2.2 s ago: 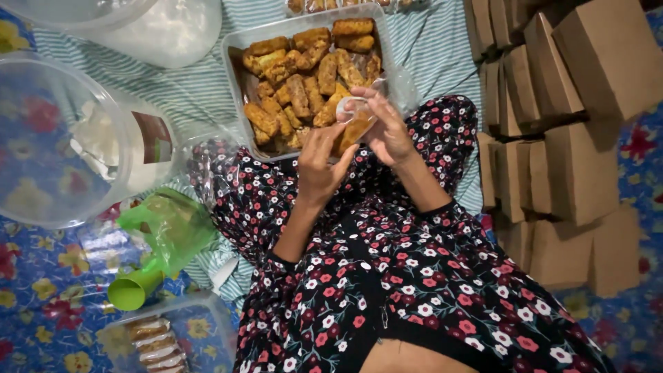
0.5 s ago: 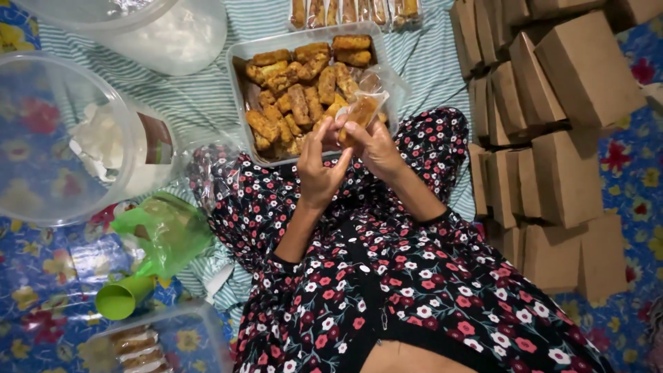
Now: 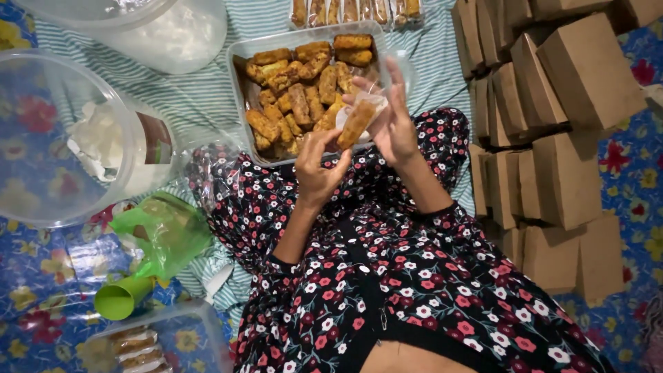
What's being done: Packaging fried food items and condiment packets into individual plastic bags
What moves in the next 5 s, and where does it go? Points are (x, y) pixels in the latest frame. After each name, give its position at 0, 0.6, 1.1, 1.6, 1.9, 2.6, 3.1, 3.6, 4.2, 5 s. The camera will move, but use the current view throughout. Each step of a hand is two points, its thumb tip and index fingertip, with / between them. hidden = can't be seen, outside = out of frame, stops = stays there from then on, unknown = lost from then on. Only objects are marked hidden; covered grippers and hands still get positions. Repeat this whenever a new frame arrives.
fried snack with white paper liner in a clear plastic bag: (356, 122) (357, 114) (362, 100) (369, 100) (367, 107) (364, 116) (363, 124) (364, 119) (366, 109) (365, 107)
left hand: (346, 147)/(338, 130) (348, 137)/(338, 118) (352, 126)/(341, 115) (354, 137)/(337, 120) (351, 142)/(336, 122) (347, 142)/(343, 143) (353, 152)/(347, 155) (353, 145)/(349, 149) (350, 138)/(340, 147) (343, 138)/(338, 156)
right hand: (395, 85)/(385, 61) (361, 106)/(381, 64) (350, 111)/(369, 75) (358, 111)/(372, 77) (355, 120)/(366, 80) (342, 139)/(350, 117) (390, 89)/(375, 66) (363, 105)/(372, 75) (347, 122)/(359, 105) (340, 130)/(353, 115)

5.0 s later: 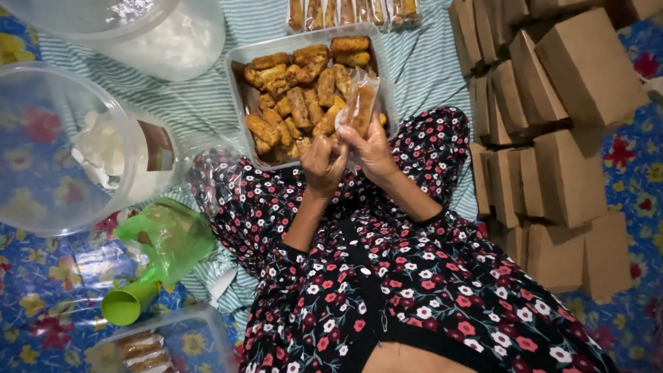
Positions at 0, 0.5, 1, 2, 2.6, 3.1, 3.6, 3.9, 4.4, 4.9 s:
fried snack with white paper liner in a clear plastic bag: (363, 108) (362, 111) (364, 123) (343, 133) (343, 138) (345, 144) (348, 143) (338, 129) (346, 129) (351, 132)
left hand: (341, 139)/(336, 157) (340, 143)/(334, 162) (341, 154)/(329, 147) (325, 115)/(328, 123) (320, 119)/(323, 127) (319, 125)/(325, 134) (323, 129)/(326, 136) (307, 119)/(313, 124) (325, 118)/(330, 124) (331, 130)/(343, 123)
right hand: (338, 131)/(351, 116) (336, 135)/(345, 124) (361, 156)/(356, 122) (361, 123)/(361, 122) (357, 119)/(362, 122) (360, 121)/(373, 125) (374, 103)/(378, 97) (396, 117)/(395, 109) (349, 113)/(352, 109) (356, 104)/(358, 107)

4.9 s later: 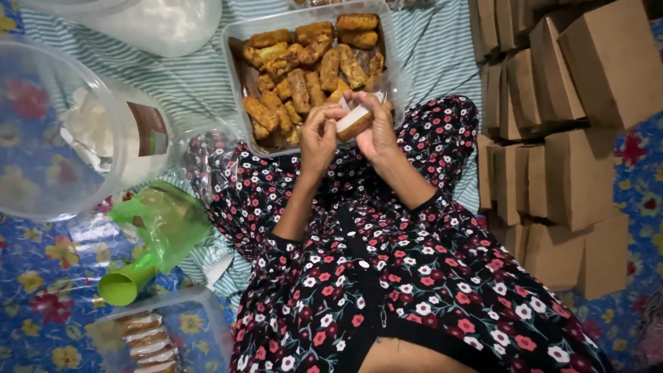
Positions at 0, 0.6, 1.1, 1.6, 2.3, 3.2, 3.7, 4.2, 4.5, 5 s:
fried snack with white paper liner in a clear plastic bag: (353, 122) (353, 119) (352, 120) (361, 128) (368, 145) (357, 149) (361, 156) (364, 156) (366, 148) (367, 143)
left hand: (333, 120)/(345, 112) (354, 140)/(343, 114) (353, 138)/(340, 114) (372, 149)/(356, 129) (339, 122)/(342, 117) (333, 114)/(333, 110) (316, 109)/(311, 96) (333, 123)/(329, 122) (339, 144)/(350, 119) (339, 126)/(367, 119)
right hand: (360, 92)/(362, 95) (368, 101)/(353, 85) (360, 111)/(360, 107) (366, 104)/(349, 107) (357, 170)/(357, 160) (343, 173)/(345, 148) (347, 178)/(347, 152) (351, 181)/(351, 160) (358, 173)/(353, 155) (358, 162)/(352, 153)

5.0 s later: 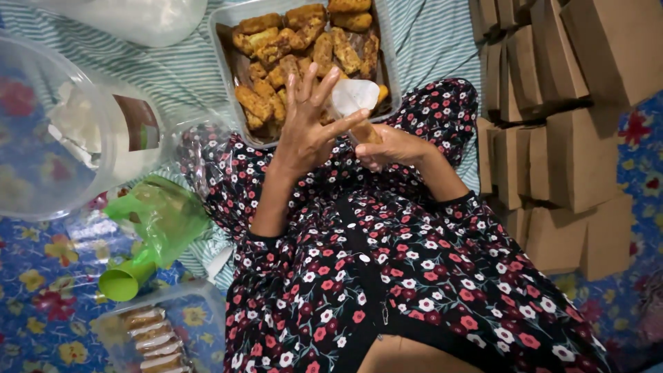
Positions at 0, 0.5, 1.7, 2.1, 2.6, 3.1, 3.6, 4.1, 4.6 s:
fried snack with white paper liner in a clear plastic bag: (364, 133) (362, 129) (353, 127) (352, 123) (352, 120) (345, 121) (344, 124) (349, 129) (351, 130)
left hand: (335, 117)/(363, 108) (349, 111)/(356, 97) (331, 110)/(342, 103) (335, 119)/(348, 105) (342, 126)/(356, 115) (329, 118)/(345, 119) (335, 125)/(342, 122) (340, 123)/(340, 117) (347, 130)/(345, 123)
right hand: (355, 153)/(348, 144) (352, 151)/(357, 143) (349, 143)/(343, 131) (348, 140)/(346, 127) (347, 134)/(356, 101) (341, 134)/(348, 104) (340, 137)/(346, 113) (351, 124)/(351, 113) (349, 130)/(350, 116)

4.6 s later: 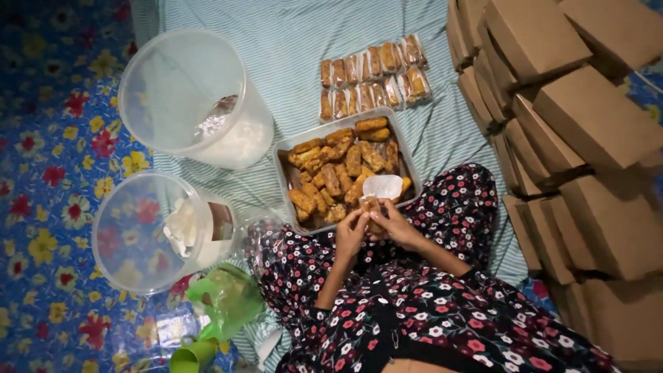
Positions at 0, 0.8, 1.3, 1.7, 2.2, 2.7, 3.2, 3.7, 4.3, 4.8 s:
fried snack with white paper liner in a clear plastic bag: (373, 213) (376, 221) (375, 223) (377, 221) (377, 216) (379, 215) (384, 212) (383, 215) (400, 168) (407, 99)
left hand: (370, 213)/(369, 208) (372, 219)/(371, 215) (371, 219)/(370, 213) (371, 218)/(369, 212) (368, 213)/(373, 211) (371, 213)/(373, 213) (314, 206)/(298, 195) (332, 204)/(324, 191) (347, 194)/(335, 186) (343, 190)/(333, 183)
right hand: (369, 213)/(371, 202) (375, 219)/(376, 211) (375, 219)/(376, 210) (373, 217)/(376, 209) (375, 213)/(378, 206) (379, 213)/(382, 203) (385, 209)/(386, 200) (386, 211)/(386, 202) (404, 165)/(407, 160) (408, 97)/(407, 97)

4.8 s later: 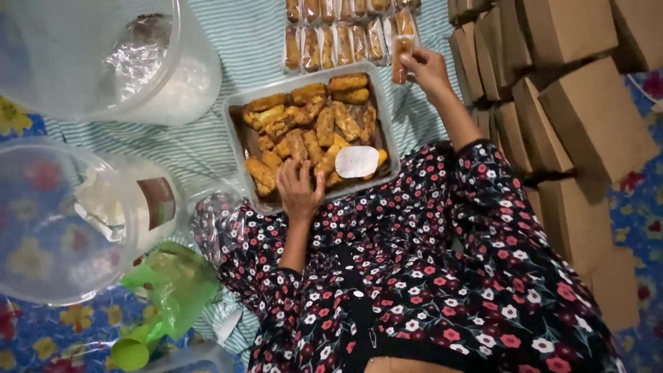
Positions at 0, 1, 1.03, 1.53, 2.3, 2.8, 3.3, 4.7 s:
fried snack with white paper liner in a clear plastic bag: (402, 60) (404, 31) (403, 31) (404, 26) (404, 42) (404, 42) (404, 42) hidden
right hand: (401, 57)/(400, 55) (392, 31)/(399, 14) (393, 32)/(399, 15) (396, 52)/(393, 24) (403, 254)/(411, 240) outside unknown

